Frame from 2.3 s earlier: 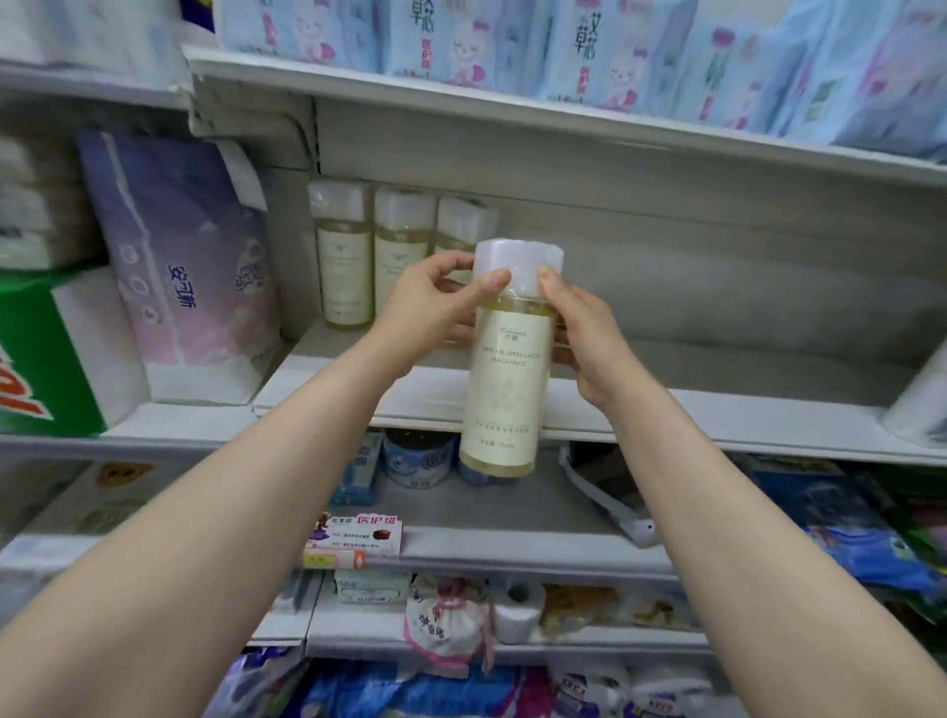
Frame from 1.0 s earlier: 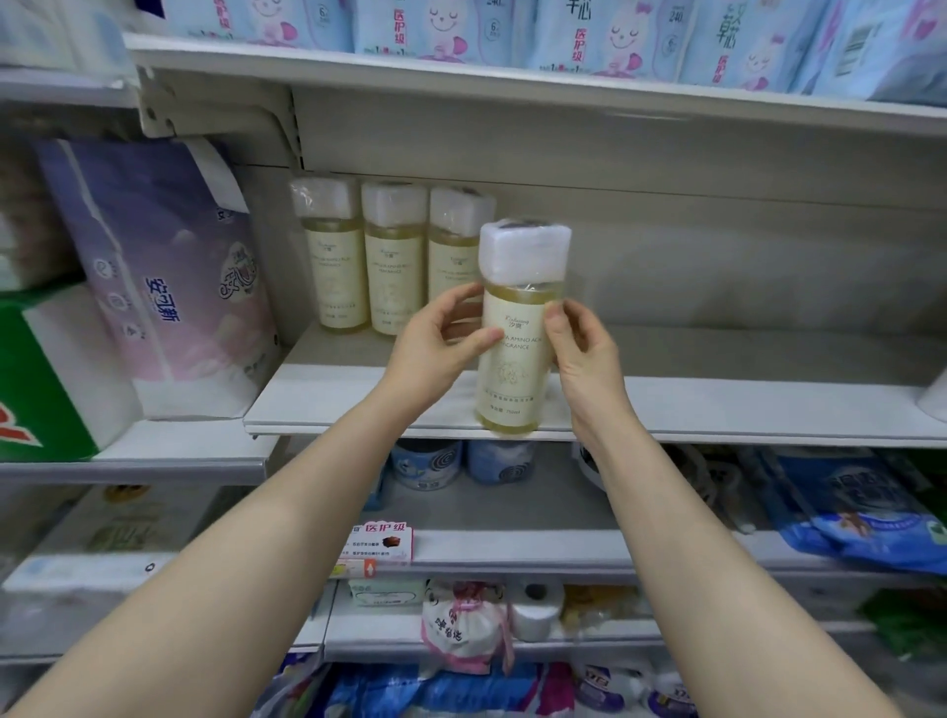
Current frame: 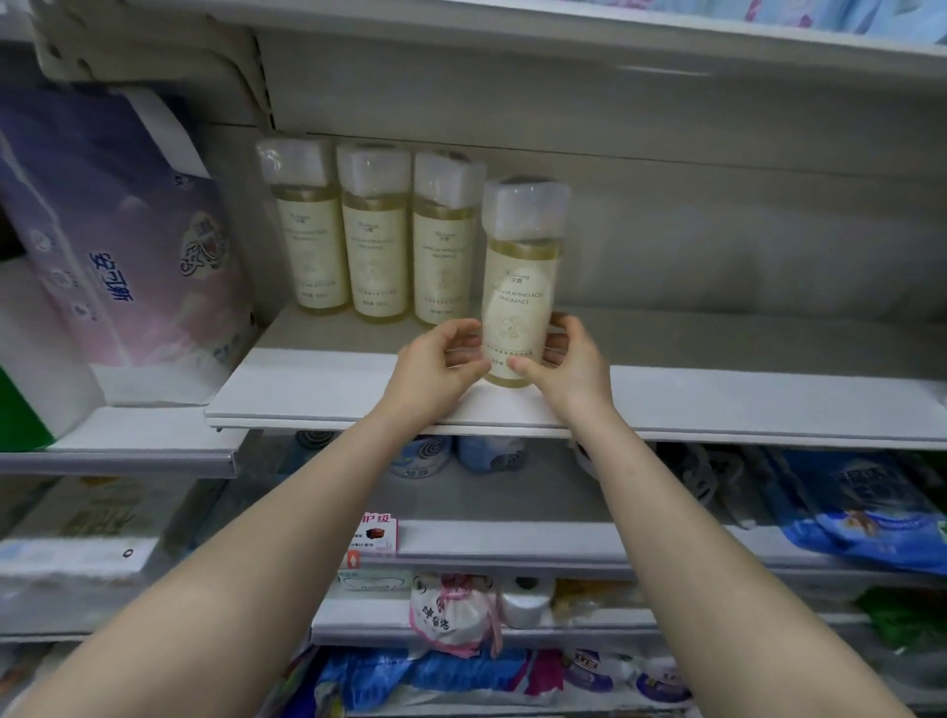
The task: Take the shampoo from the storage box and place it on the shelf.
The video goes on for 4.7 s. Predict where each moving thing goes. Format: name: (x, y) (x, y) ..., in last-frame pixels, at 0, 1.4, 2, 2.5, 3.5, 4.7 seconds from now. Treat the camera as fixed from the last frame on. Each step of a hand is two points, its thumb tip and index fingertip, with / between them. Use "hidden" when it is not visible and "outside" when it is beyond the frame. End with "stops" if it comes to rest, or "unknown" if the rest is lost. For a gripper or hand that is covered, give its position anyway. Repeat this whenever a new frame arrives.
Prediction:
yellow shampoo bottle with white cap: (519, 284) (512, 247) stops
left hand: (487, 365)/(480, 328) (501, 335)/(482, 288) (469, 368)/(462, 320) (303, 509)/(316, 465) outside outside
right hand: (506, 361)/(541, 320) (506, 315)/(528, 284) (488, 347)/(506, 315) (347, 485)/(352, 449) outside outside

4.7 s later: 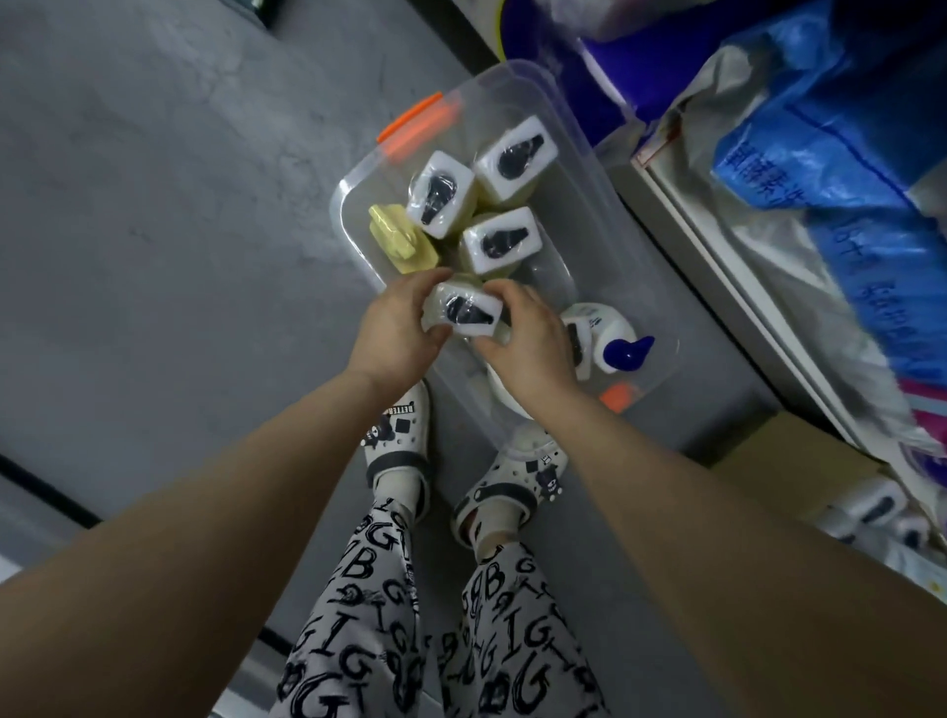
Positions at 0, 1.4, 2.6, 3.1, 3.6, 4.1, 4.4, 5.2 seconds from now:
yellow shampoo bottle with white cap: (466, 308) (830, 381) hidden hidden hidden hidden hidden hidden
left hand: (444, 328)/(445, 271) (654, 419)/(651, 266) unknown
right hand: (474, 337)/(483, 292) (749, 444)/(827, 292) unknown

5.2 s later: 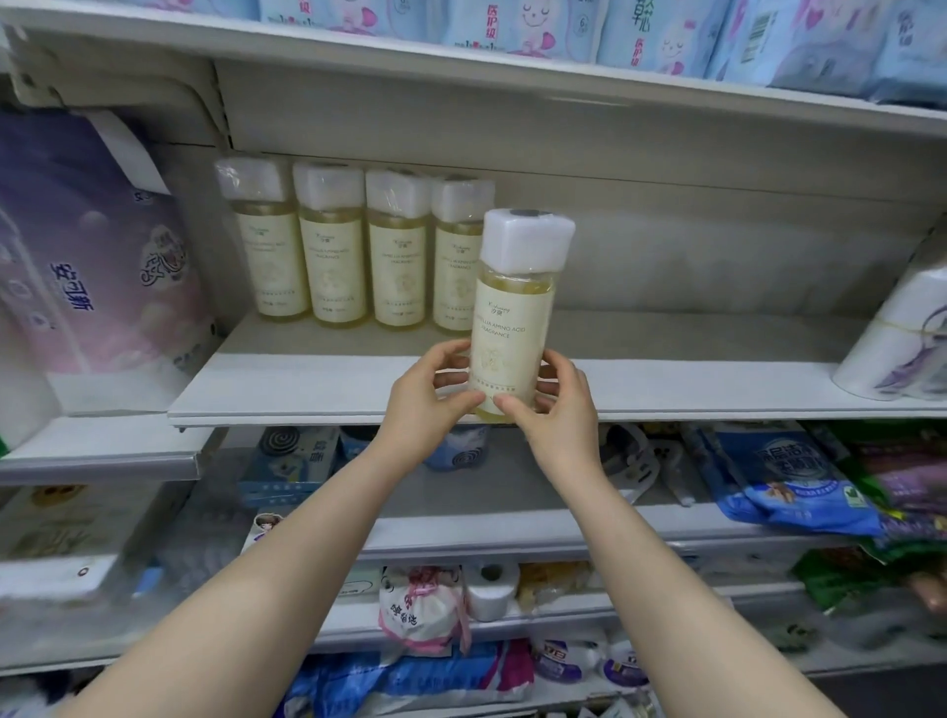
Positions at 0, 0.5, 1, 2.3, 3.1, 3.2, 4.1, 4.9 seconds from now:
yellow shampoo bottle with white cap: (515, 315) (526, 297) (531, 281) (522, 260) stops
left hand: (479, 397)/(473, 344) (492, 379)/(489, 333) (506, 359)/(497, 316) (518, 342)/(495, 297) (401, 402)/(399, 362) (370, 430)/(370, 388) outside outside
right hand: (497, 396)/(532, 351) (516, 372)/(547, 338) (525, 345)/(548, 324) (525, 321)/(527, 298) (446, 392)/(448, 360) (417, 420)/(417, 388) outside/(288, 715) outside

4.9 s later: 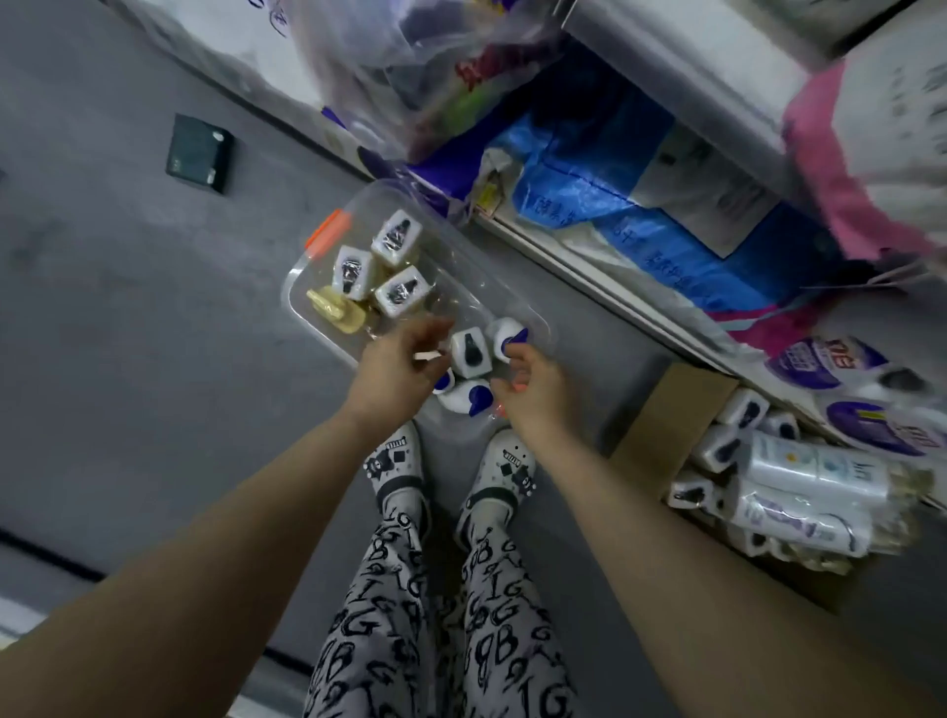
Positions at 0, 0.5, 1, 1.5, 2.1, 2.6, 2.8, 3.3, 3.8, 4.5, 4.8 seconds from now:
yellow shampoo bottle with white cap: (471, 352) (469, 350) (470, 352) (477, 352) (534, 322) (779, 268) hidden hidden hidden hidden hidden
left hand: (440, 359)/(449, 321) (448, 349)/(457, 323) (444, 357)/(460, 326) (451, 368)/(467, 314) (512, 353)/(502, 291) unknown
right hand: (494, 381)/(498, 355) (464, 371)/(480, 359) (463, 365)/(484, 356) (477, 373)/(491, 339) (541, 364)/(560, 287) outside unknown

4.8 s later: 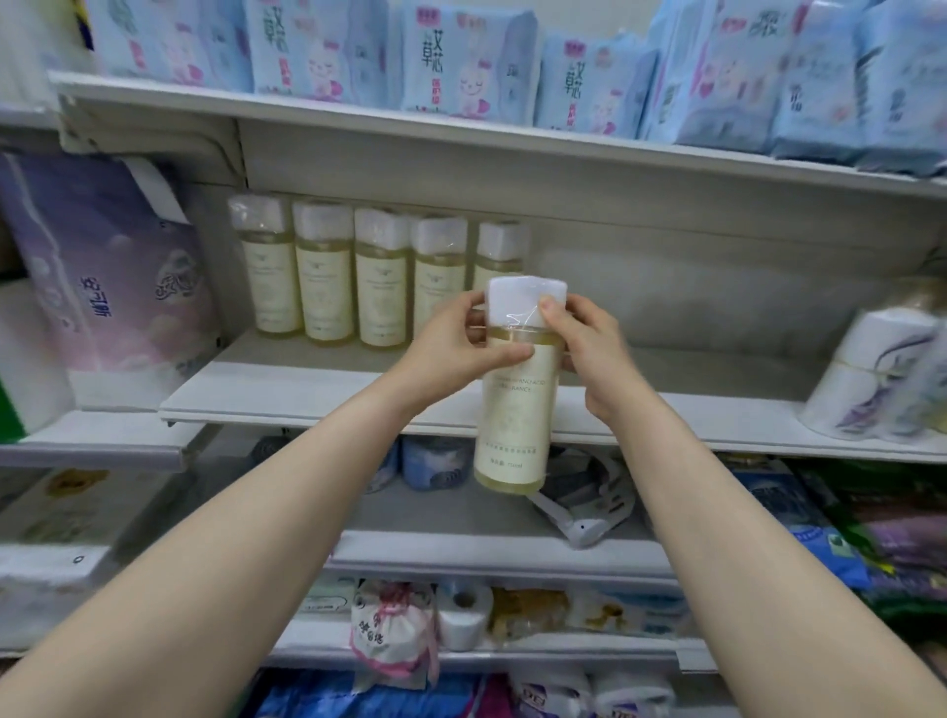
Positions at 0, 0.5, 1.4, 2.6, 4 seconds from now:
yellow shampoo bottle with white cap: (519, 385) (556, 330) (566, 336) (555, 293) (541, 299)
left hand: (525, 352)/(505, 303) (557, 321)/(530, 261) (546, 383)/(527, 337) (535, 358)/(525, 323) (367, 409)/(366, 377)
right hand: (543, 300)/(535, 303) (576, 264)/(567, 261) (550, 382)/(562, 348) (549, 329)/(561, 317) (398, 391)/(402, 363)

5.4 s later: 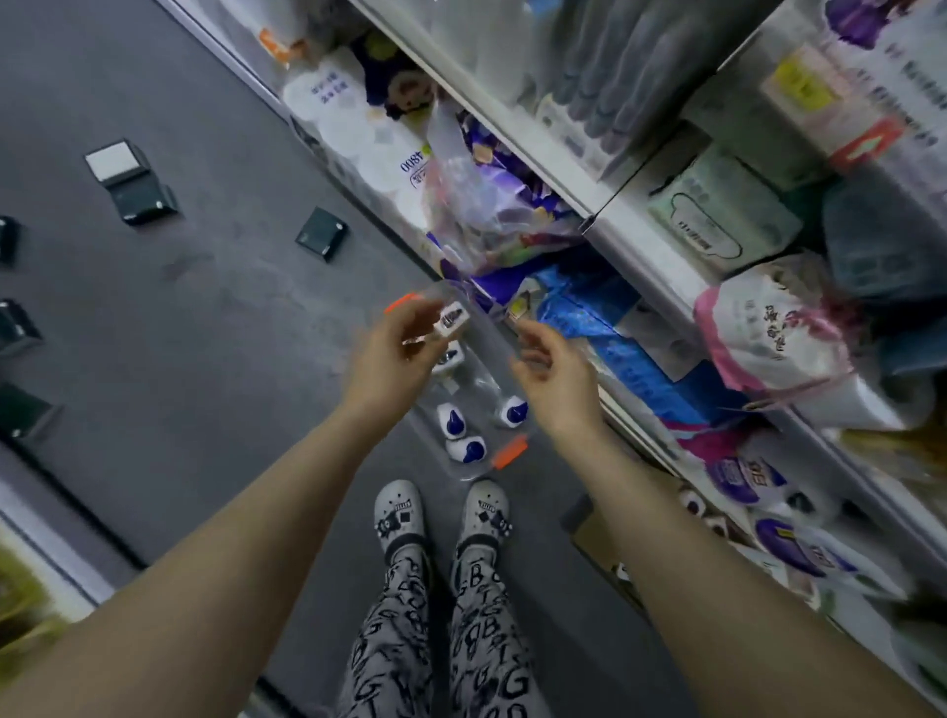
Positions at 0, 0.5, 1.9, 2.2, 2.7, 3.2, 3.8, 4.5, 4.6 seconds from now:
yellow shampoo bottle with white cap: (448, 357) (448, 357) (453, 367) (464, 362) (480, 369) (575, 377) outside hidden hidden
left hand: (441, 340)/(448, 306) (428, 370)/(425, 340) (448, 382)/(440, 356) (460, 368)/(452, 338) (488, 327)/(485, 296) (627, 296)/(618, 235) unknown
right hand: (516, 362)/(518, 326) (467, 367)/(463, 340) (462, 379)/(463, 356) (475, 365)/(477, 337) (509, 333)/(513, 309) (655, 305)/(650, 274) unknown

